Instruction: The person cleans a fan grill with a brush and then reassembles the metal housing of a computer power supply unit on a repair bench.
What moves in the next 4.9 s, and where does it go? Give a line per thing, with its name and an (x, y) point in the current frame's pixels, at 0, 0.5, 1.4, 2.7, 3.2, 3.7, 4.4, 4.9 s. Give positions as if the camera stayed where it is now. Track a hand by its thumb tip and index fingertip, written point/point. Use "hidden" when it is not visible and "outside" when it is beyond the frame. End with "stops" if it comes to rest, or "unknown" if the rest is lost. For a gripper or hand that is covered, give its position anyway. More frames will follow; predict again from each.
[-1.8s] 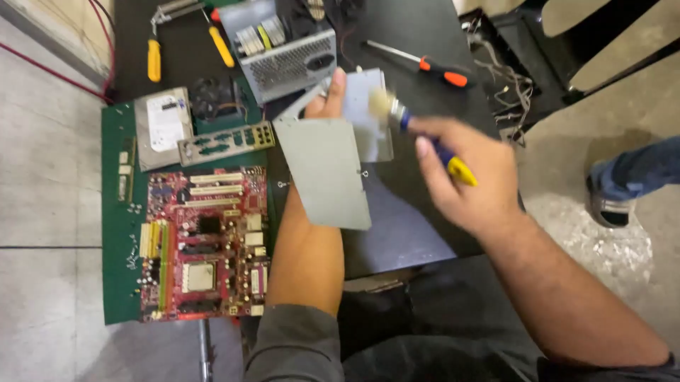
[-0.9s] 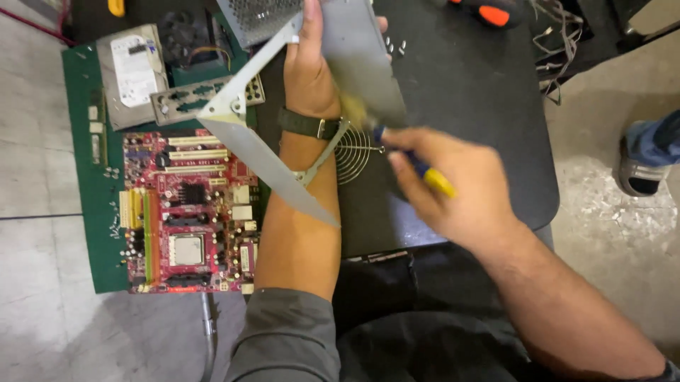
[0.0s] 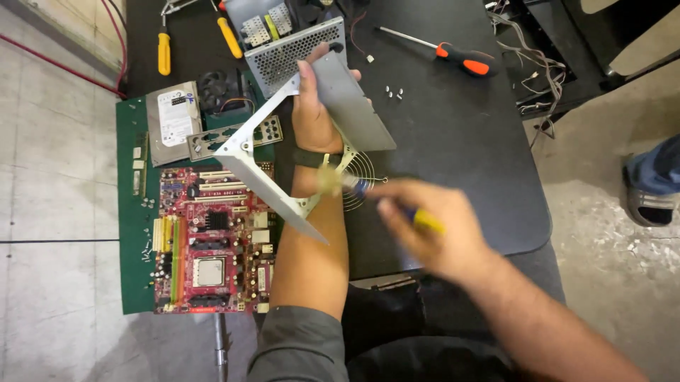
gray metal power supply cover: (305, 145) (307, 140) (312, 134) (328, 161) (319, 155) (315, 172) (334, 77) (357, 47)
paintbrush with blue and yellow handle: (380, 197) (314, 189) (280, 202) (400, 119) (377, 148) (380, 145) (647, 96) (392, 172)
left hand: (299, 65)/(325, 47) (313, 66)/(341, 47) (317, 64)/(342, 47) (363, 103)/(376, 49) (311, 77)/(363, 31) (327, 115)/(364, 60) (241, 87)/(294, 108) (256, 76)/(301, 89)
right hand: (383, 207)/(370, 197) (311, 203)/(295, 184) (279, 226)/(278, 210) (402, 133)/(390, 110) (377, 154)/(369, 144) (388, 150)/(375, 135) outside/(666, 97) (401, 190)/(384, 168)

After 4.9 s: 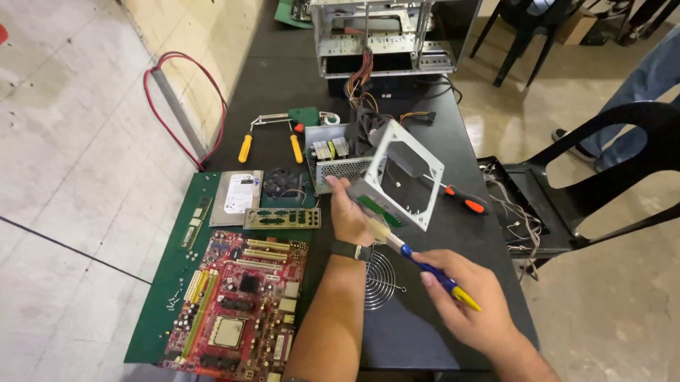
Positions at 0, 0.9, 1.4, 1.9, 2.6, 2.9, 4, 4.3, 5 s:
gray metal power supply cover: (398, 178) (413, 209) (400, 206) (398, 205) (380, 193) (380, 192) (389, 209) (441, 153) (344, 230)
paintbrush with blue and yellow handle: (421, 262) (492, 208) (499, 228) (529, 237) (512, 229) (455, 286) (413, 243) (456, 201) (409, 205)
left hand: (326, 181)/(353, 196) (333, 180)/(356, 206) (326, 181)/(345, 210) (330, 179)/(341, 210) (317, 182)/(340, 214) (315, 181)/(337, 213) (320, 189)/(345, 177) (329, 183)/(365, 148) (352, 173)/(364, 175)
right hand: (426, 276)/(414, 259) (498, 213)/(479, 228) (500, 234)/(491, 224) (527, 228)/(518, 239) (524, 242)/(514, 227) (466, 291)/(445, 290) (395, 239)/(403, 218) (447, 190)/(458, 186) (413, 221)/(410, 189)

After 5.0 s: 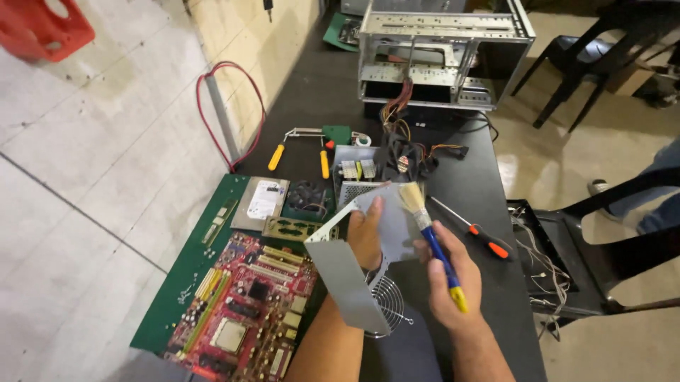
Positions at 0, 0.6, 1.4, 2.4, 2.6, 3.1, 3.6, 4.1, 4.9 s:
gray metal power supply cover: (361, 255) (368, 258) (381, 261) (360, 257) (373, 252) (374, 249) (338, 251) (330, 248) (323, 240)
paintbrush with blue and yellow handle: (432, 242) (410, 253) (419, 266) (429, 243) (421, 261) (429, 261) (428, 245) (427, 252) (449, 246)
left hand: (378, 199)/(389, 203) (375, 199)/(394, 187) (351, 225)/(389, 184) (345, 217)/(376, 177) (348, 213)/(366, 175) (342, 195)/(374, 179) (329, 209)/(346, 175) (318, 207)/(333, 174) (311, 204)/(322, 174)
right hand: (434, 259)/(436, 226) (413, 259)/(405, 248) (413, 270)/(405, 263) (434, 254)/(427, 239) (404, 270)/(407, 257) (415, 267)/(416, 268) (434, 250)/(426, 245) (428, 257)/(424, 255) (451, 250)/(445, 253)

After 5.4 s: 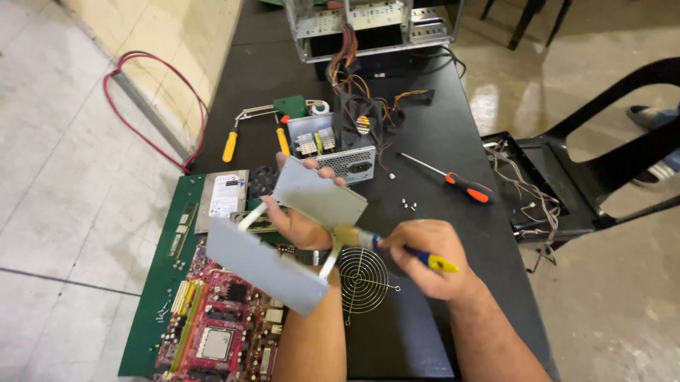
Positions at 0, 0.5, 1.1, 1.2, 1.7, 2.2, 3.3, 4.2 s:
gray metal power supply cover: (287, 236) (277, 234) (283, 237) (282, 237) (291, 226) (364, 234) (413, 266) (357, 177)
paintbrush with blue and yellow handle: (393, 248) (380, 257) (403, 255) (401, 246) (407, 251) (406, 218) (403, 201) (476, 204)
left hand: (264, 198)/(279, 155) (257, 204)/(270, 161) (263, 203)/(280, 164) (263, 204)/(280, 165) (271, 196)/(285, 157) (316, 188)/(357, 157) (374, 222)/(403, 186) (272, 192)/(315, 207)
right hand: (393, 250)/(390, 257) (378, 261)/(378, 267) (408, 260)/(404, 266) (398, 245)/(387, 246) (412, 250)/(400, 253) (396, 230)/(398, 217) (417, 212)/(407, 197) (507, 229)/(492, 211)

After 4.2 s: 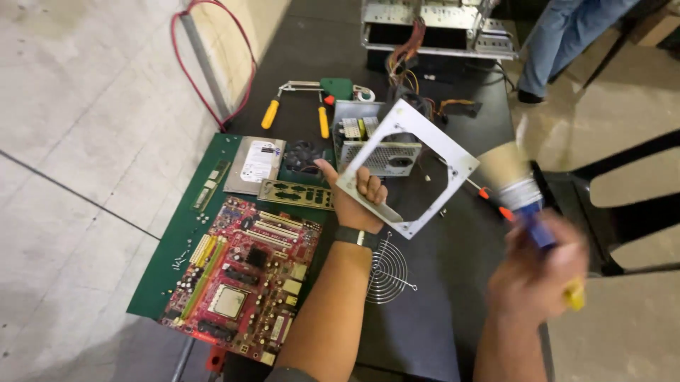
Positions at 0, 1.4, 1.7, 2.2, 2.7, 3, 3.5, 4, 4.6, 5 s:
gray metal power supply cover: (406, 170) (405, 185) (414, 191) (384, 184) (398, 201) (404, 198) (402, 195) (419, 200) (422, 207) (415, 216)
paintbrush with blue and yellow handle: (534, 221) (494, 321) (488, 318) (489, 229) (451, 245) (454, 249) (468, 246) (403, 233) (406, 232) (395, 246)
left hand: (317, 166)/(358, 190) (349, 178)/(371, 202) (349, 169)/(370, 203) (336, 152)/(356, 170) (344, 160)/(358, 170) (345, 177)/(357, 185) (342, 205)/(354, 207) (373, 168)/(386, 161) (361, 158)/(400, 181) (358, 160)/(379, 200)
right hand: (566, 251)/(548, 231) (502, 324)/(477, 313) (507, 327)/(479, 318) (533, 204)/(500, 217) (476, 217)/(447, 228) (458, 224)/(434, 244) (461, 226)/(450, 246) (425, 242)/(404, 233) (413, 242)/(400, 227) (417, 248)/(396, 236)

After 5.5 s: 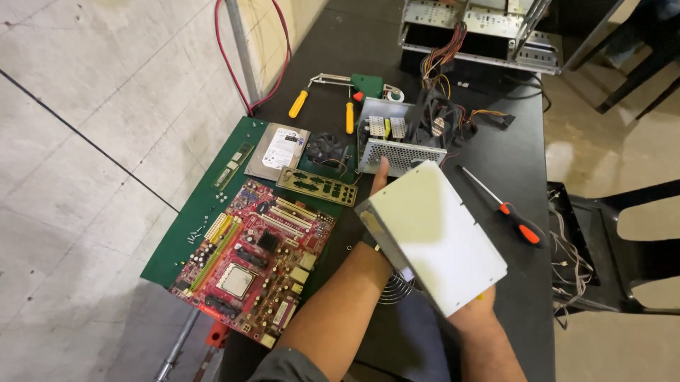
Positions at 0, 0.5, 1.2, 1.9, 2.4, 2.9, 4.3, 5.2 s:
gray metal power supply cover: (430, 236) (425, 213) (409, 218) (414, 230) (416, 224) (415, 183) (546, 310) (426, 283)
paintbrush with blue and yellow handle: (475, 295) (491, 263) (480, 271) (497, 271) (499, 265) (567, 246) (559, 223) (551, 232)
left hand: (378, 159)/(400, 190) (361, 154)/(383, 194) (345, 164)/(367, 197) (341, 168)/(360, 194) (334, 167)/(352, 187) (340, 161)/(361, 191) (491, 316)/(492, 303) (459, 310)/(474, 311)
right hand: (449, 250)/(434, 245) (479, 251)/(479, 268) (461, 260)/(462, 281) (476, 263)/(472, 282) (509, 245)/(489, 259) (583, 229)/(567, 254) (587, 234)/(587, 231) (594, 238)/(576, 239)

